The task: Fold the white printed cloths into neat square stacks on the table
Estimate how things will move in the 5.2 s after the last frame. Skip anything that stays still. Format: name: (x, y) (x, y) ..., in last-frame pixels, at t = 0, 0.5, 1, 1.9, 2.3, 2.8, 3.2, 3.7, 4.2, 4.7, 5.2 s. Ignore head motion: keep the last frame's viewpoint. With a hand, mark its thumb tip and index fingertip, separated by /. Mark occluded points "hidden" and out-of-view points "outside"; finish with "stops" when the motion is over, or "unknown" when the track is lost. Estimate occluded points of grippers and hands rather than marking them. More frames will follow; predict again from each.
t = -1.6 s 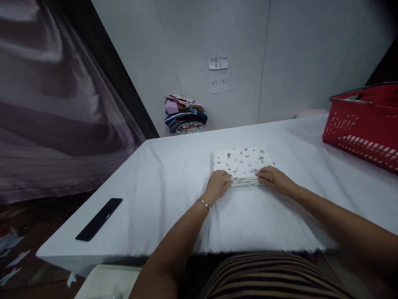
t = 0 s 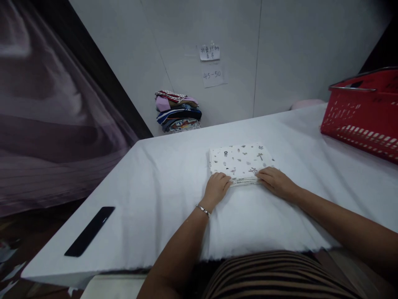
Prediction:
left hand: (231, 182)/(231, 180) (235, 183)/(236, 181) (235, 183)/(236, 180) (230, 183)/(230, 183) (226, 179)/(226, 184) (222, 170)/(219, 164) (224, 154)/(217, 149) (222, 157)/(216, 151) (222, 157)/(217, 151) (223, 156)/(217, 150) (220, 165)/(217, 159)
right hand: (260, 181)/(255, 179) (265, 181)/(256, 177) (282, 177)/(277, 172) (276, 177)/(271, 169) (262, 186)/(257, 171) (263, 188)/(257, 172) (246, 155)/(246, 146) (246, 153)/(249, 148) (242, 154)/(244, 147) (233, 158)/(234, 151) (238, 173)/(237, 163)

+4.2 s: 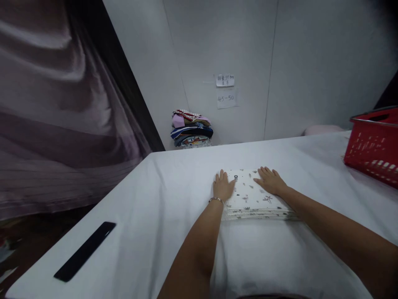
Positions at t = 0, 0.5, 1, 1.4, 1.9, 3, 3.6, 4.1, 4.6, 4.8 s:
left hand: (234, 181)/(228, 173) (235, 180)/(228, 172) (232, 189)/(228, 182) (218, 205)/(219, 206) (223, 219)/(222, 216) (224, 220)/(222, 218) (222, 222)/(221, 218) (221, 222)/(221, 219) (219, 220)/(221, 219) (219, 220)/(221, 221)
right hand: (256, 179)/(258, 171) (245, 183)/(247, 174) (252, 202)/(250, 190) (239, 211)/(235, 211) (228, 210)/(227, 213) (226, 215)/(226, 215) (225, 215)/(227, 217) (226, 216)/(226, 216) stops

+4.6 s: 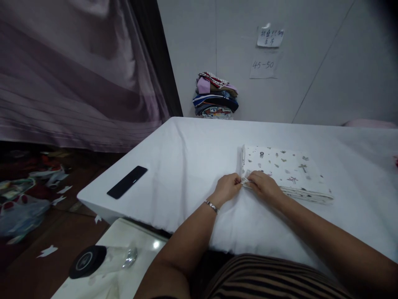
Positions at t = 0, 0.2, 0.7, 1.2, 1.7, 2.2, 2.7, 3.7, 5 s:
left hand: (239, 185)/(241, 184) (239, 184)/(240, 186) (241, 183)/(241, 183) (243, 180)/(243, 176) (245, 179)/(254, 179) (249, 182)/(255, 181) (250, 185)/(254, 182) (267, 159)/(256, 151) (250, 148)/(242, 143)
right hand: (247, 182)/(247, 184) (247, 184)/(247, 184) (248, 184)/(247, 184) (269, 190)/(261, 184) (348, 198)/(339, 194) (332, 194)/(324, 189) (332, 198)/(324, 192) (289, 160)/(291, 152) (299, 154)/(302, 149)

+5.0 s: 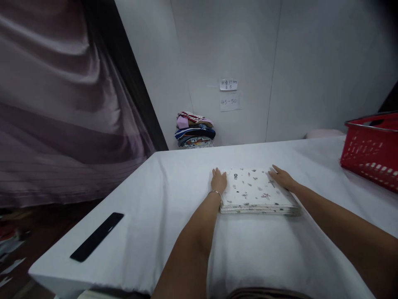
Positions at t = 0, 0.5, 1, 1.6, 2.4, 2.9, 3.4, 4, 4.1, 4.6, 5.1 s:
folded white printed cloth: (255, 191) (251, 183) (250, 180) (250, 179) (248, 180) (252, 181) (250, 182) stops
left hand: (225, 174)/(218, 170) (226, 166)/(219, 168) (229, 176)/(220, 168) (264, 193)/(263, 188) (277, 194)/(280, 191) (237, 195)/(241, 196) (217, 196)/(219, 192) (221, 198)/(219, 196) stops

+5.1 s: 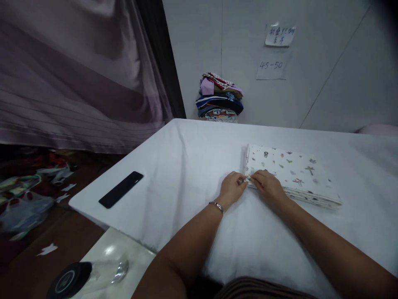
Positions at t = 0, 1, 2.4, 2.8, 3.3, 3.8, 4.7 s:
right hand: (252, 178)/(249, 181) (251, 182)/(248, 182) (250, 183)/(248, 180) (251, 182)/(247, 179) (340, 202)/(329, 194) (336, 201)/(334, 195) (337, 202)/(333, 199)

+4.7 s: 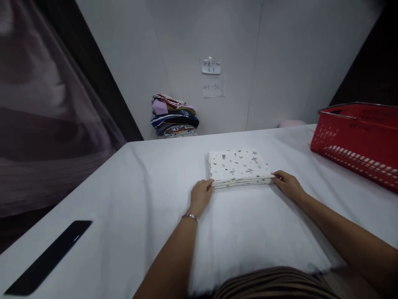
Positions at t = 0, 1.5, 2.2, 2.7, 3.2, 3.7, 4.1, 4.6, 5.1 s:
folded white printed cloth: (239, 167) (256, 172) (260, 172) (258, 171) (257, 171) (257, 170) (257, 171) (258, 175) (259, 179)
left hand: (212, 187)/(214, 182) (246, 214)/(248, 200) (218, 171)/(217, 165) (220, 169)/(222, 162) (218, 167)/(222, 163) (221, 170)/(224, 162) (219, 167)/(223, 163) (219, 177)/(222, 174) (219, 183)/(222, 175)

